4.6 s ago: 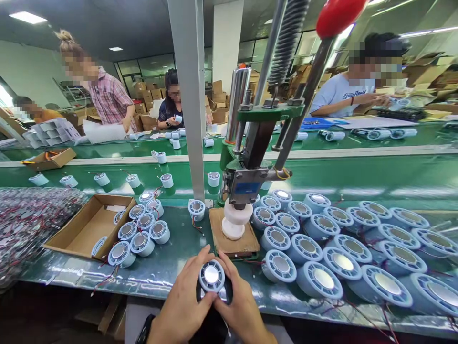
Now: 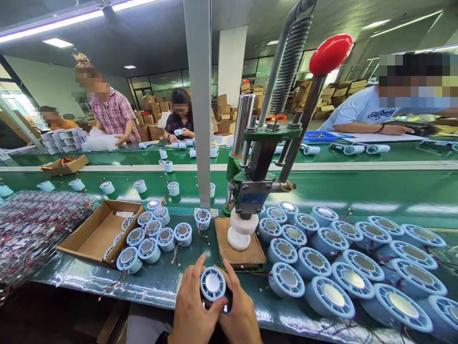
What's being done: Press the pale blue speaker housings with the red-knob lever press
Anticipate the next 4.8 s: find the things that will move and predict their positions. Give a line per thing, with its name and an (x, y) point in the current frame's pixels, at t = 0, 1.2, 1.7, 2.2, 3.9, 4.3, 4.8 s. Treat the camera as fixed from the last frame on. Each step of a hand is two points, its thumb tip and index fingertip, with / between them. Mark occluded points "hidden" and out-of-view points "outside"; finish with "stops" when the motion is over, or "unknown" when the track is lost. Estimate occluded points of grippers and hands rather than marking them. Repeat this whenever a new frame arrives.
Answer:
red-knob press lever: (331, 54) hidden hidden (350, 67) (325, 56) stops
pale blue speaker housing: (213, 286) (242, 233) (243, 238) (240, 229) (186, 242) stops
pale blue speaker housing: hidden hidden hidden hidden (227, 287) (237, 286) (220, 283)
pale blue slotted ring cover: hidden hidden hidden hidden (149, 248) (205, 278) (220, 281)
left hand: (211, 294)/(203, 255) (259, 242)/(245, 221) (256, 250)/(224, 213) (248, 240)/(223, 207) (148, 240)/(155, 235) (203, 281)/(208, 258) (216, 301)/(217, 252)

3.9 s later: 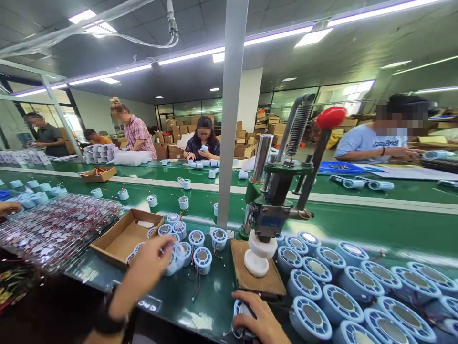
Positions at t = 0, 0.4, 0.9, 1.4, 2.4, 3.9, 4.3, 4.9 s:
pale blue speaker housing: (243, 315) (254, 316) (237, 308) (234, 307) hidden (217, 264) stops
pale blue slotted ring cover: (172, 256) (221, 299) (237, 304) (235, 303) hidden hidden hidden hidden
pale blue slotted ring cover: hidden hidden hidden hidden hidden hidden (140, 240) (218, 301)
left hand: (172, 248)/(177, 244) (218, 302)/(224, 278) (233, 324)/(236, 272) (236, 323)/(234, 285) unknown
right hand: (252, 336)/(234, 328) (255, 327)/(247, 299) (239, 322)/(241, 281) (261, 321)/(244, 274) unknown

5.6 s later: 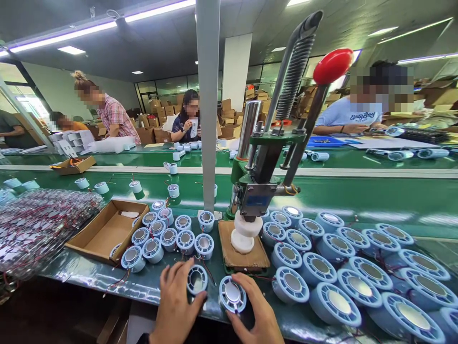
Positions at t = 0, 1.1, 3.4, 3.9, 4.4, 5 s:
pale blue speaker housing: (204, 246) (204, 246) (206, 234) stops
pale blue speaker housing: (233, 294) (222, 287) (212, 254) stops
pale blue speaker housing: hidden hidden hidden hidden (235, 292) (255, 302)
pale blue slotted ring cover: (197, 279) (223, 284) hidden hidden hidden hidden
pale blue slotted ring cover: hidden hidden hidden hidden (126, 210) (224, 291)
left hand: (196, 287)/(195, 262) (225, 300)/(220, 267) (214, 267)/(218, 242) (138, 222)/(138, 217) (141, 215)/(139, 214) (216, 311)/(224, 287)
right hand: (236, 306)/(231, 279) (264, 270)/(246, 238) unknown

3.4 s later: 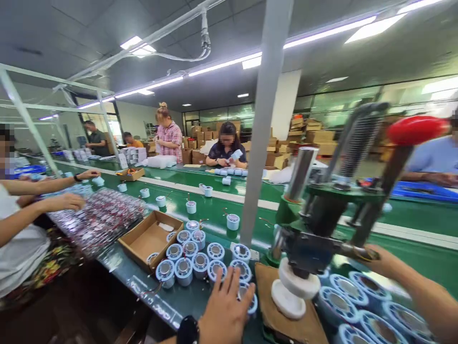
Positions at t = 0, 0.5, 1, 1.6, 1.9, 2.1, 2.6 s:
pale blue slotted ring cover: hidden hidden (170, 222) outside outside outside outside
left hand: (247, 316)/(255, 287) (176, 236)/(176, 231) (181, 230)/(179, 229) outside outside/(256, 332) outside/(252, 325) outside/(255, 312)

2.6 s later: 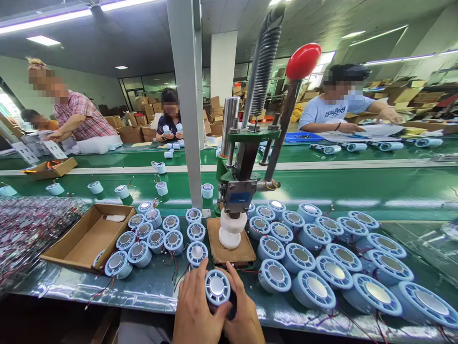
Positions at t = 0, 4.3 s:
pale blue speaker housing: (218, 288) (199, 254)
left hand: (211, 301)/(206, 261) (111, 244)/(108, 241)
right hand: (220, 301)/(224, 266) (232, 308)/(209, 309)

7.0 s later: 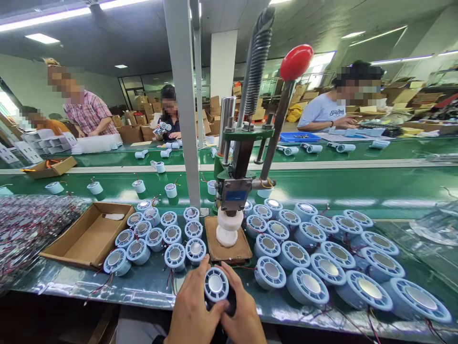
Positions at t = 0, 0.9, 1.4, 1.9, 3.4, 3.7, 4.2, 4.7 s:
red-knob press lever: (296, 62) (286, 63) (303, 59) (328, 52) (292, 63) stops
pale blue speaker housing: (195, 251) (195, 251) (195, 251) (195, 251) (207, 263) (305, 257) hidden hidden
pale blue speaker housing: (216, 286) (215, 230) (226, 230) (228, 230) (194, 288) (277, 274) hidden hidden
pale blue slotted ring cover: (216, 284) (215, 228) hidden hidden hidden hidden hidden hidden
left hand: (212, 300)/(208, 257) (224, 238)/(217, 217) (237, 240)/(224, 209) (237, 240)/(222, 208) (182, 236)/(186, 220) (195, 232)/(193, 213) (195, 238)/(195, 219) (195, 273)/(198, 243)
right hand: (224, 300)/(219, 268) (287, 43)/(271, 53) unknown

